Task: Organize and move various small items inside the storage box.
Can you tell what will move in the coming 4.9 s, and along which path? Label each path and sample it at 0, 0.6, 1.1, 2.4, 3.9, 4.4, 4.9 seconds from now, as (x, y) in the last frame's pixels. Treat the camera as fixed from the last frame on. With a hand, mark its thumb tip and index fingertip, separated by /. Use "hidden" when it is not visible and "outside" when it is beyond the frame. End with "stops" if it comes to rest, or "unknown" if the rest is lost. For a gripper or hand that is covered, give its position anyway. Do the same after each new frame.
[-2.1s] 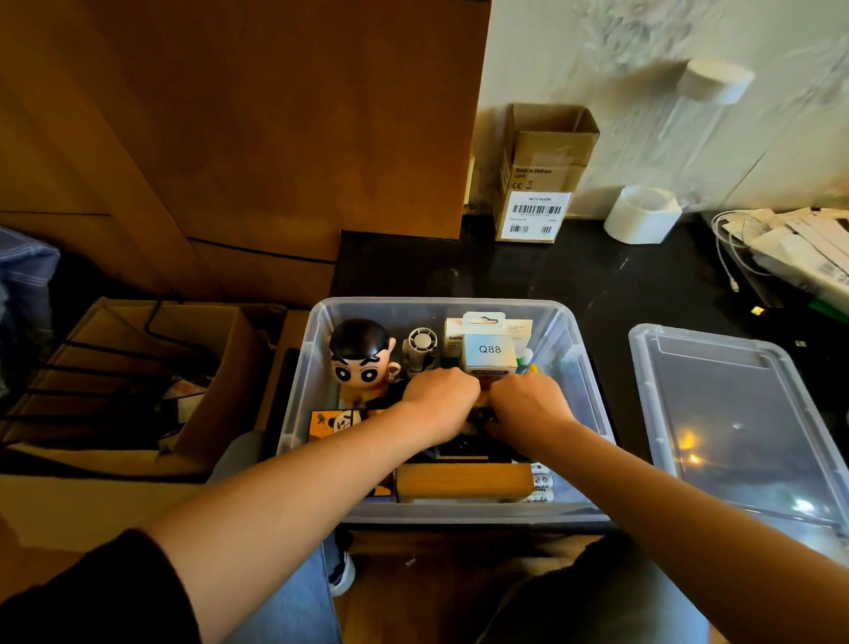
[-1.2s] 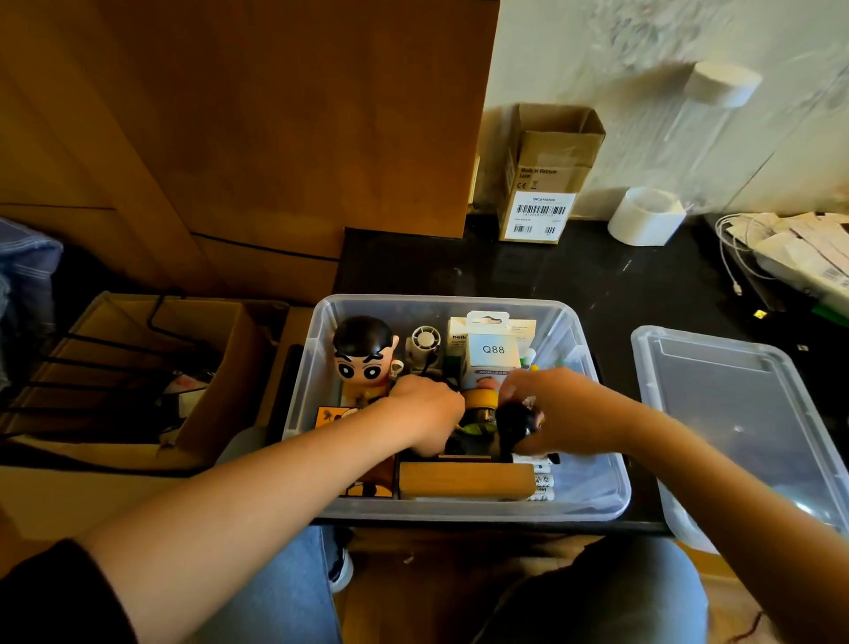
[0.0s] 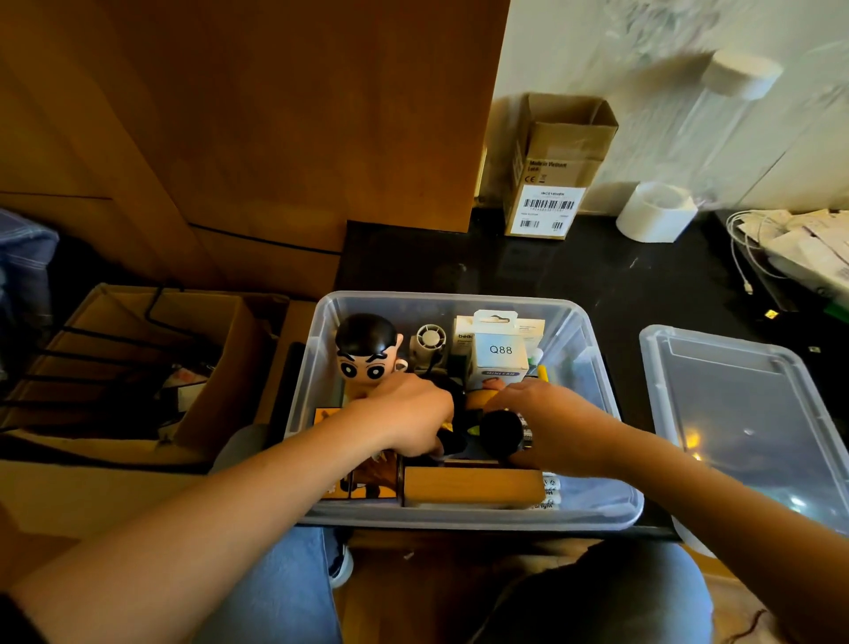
small dark round bottle: (504, 433) (481, 437) stops
small flat yellow packet: hidden hidden hidden (496, 401) (479, 445) (475, 463) (475, 464)
coiled black cable: (448, 405) (446, 408) (447, 409) (430, 443) (431, 393) stops
left hand: (442, 443)/(431, 431) (434, 429)/(426, 429) (448, 444)/(433, 428) (473, 404)/(472, 394) (437, 430)/(444, 431) stops
right hand: (495, 451)/(473, 410) (488, 430)/(467, 418) (484, 442)/(461, 417) (511, 391)/(507, 395) (493, 453)/(481, 449) (492, 463)/(484, 469) (510, 453)/(515, 460)

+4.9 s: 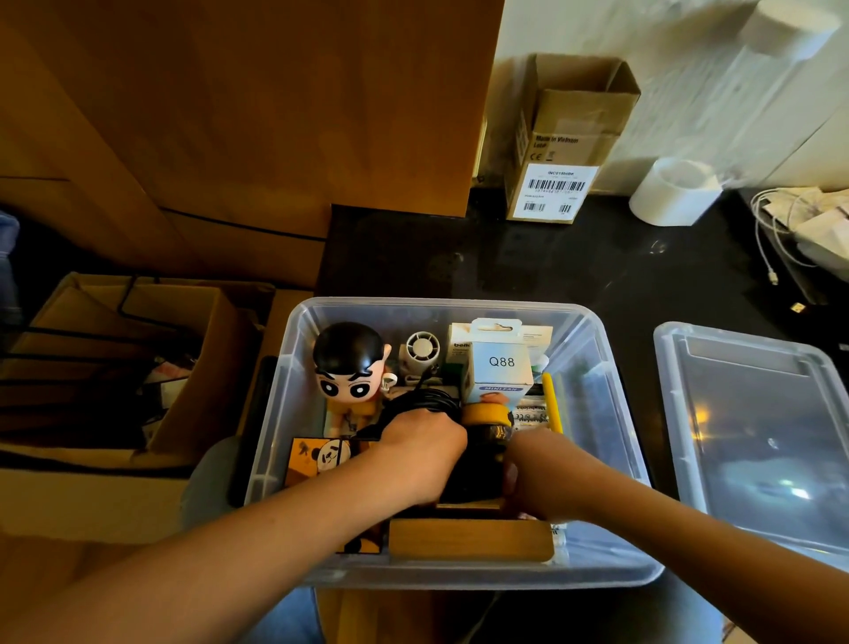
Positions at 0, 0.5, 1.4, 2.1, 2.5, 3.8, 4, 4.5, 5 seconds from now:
clear plastic storage box: (451, 440) (451, 440) (451, 440) (451, 440) (451, 440) (451, 440) (451, 440) (449, 449) (464, 453)
yellow utility knife: (552, 406) (552, 406) (552, 406) (552, 406) (562, 456) (539, 442) stops
coiled black cable: (424, 408) (425, 407) (432, 422) (427, 430) (434, 436) (433, 435) (426, 435) stops
left hand: (430, 456)/(442, 450) (455, 486)/(440, 465) (437, 415)/(449, 388) (420, 406)/(446, 396) (425, 404)/(449, 394) (421, 402)/(447, 398) (412, 381)/(436, 381) (289, 402)/(283, 369) (298, 387)/(281, 342)
right hand: (511, 475)/(517, 486) (517, 466)/(521, 469) (499, 425)/(498, 406) (460, 458)/(428, 422) (554, 409)/(551, 395) (556, 420)/(547, 406) (596, 398)/(587, 373) (610, 439)/(593, 423) (639, 431)/(638, 393)

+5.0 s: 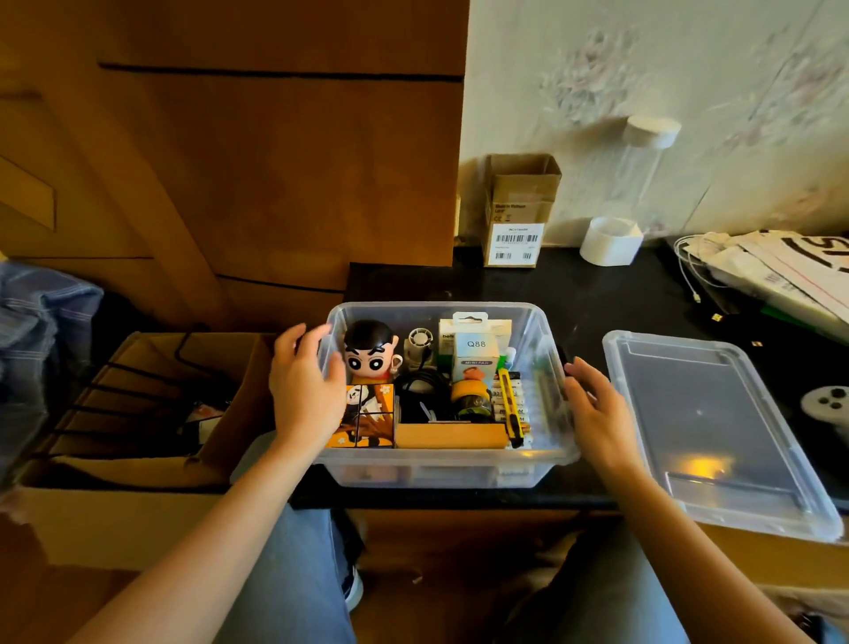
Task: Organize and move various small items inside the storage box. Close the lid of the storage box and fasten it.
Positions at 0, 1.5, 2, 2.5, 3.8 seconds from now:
clear plastic lid: (710, 425) (638, 283) (465, 326) (446, 365) (449, 394)
left hand: (334, 351)/(324, 324) (517, 293)/(538, 298) (332, 292)/(367, 315) (320, 357)/(318, 381) (377, 319)/(360, 291)
right hand: (567, 377)/(568, 356) (755, 411)/(749, 387) (611, 342)/(583, 343) (557, 352)/(562, 337) (492, 324)/(515, 288)

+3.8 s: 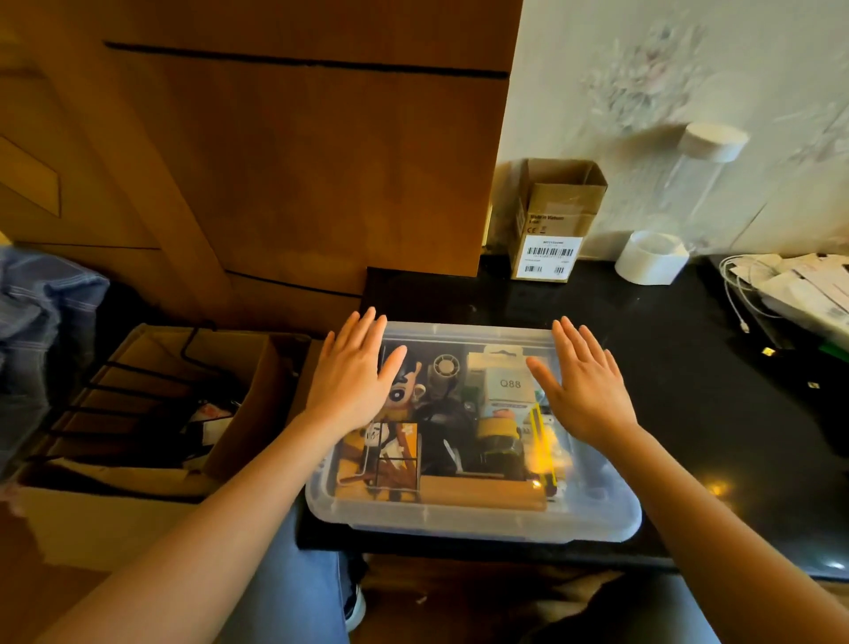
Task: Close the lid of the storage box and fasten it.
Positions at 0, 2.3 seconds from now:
left hand: (401, 347)/(382, 311) (313, 319)/(325, 316)
right hand: (530, 360)/(556, 318) (620, 344)/(603, 346)

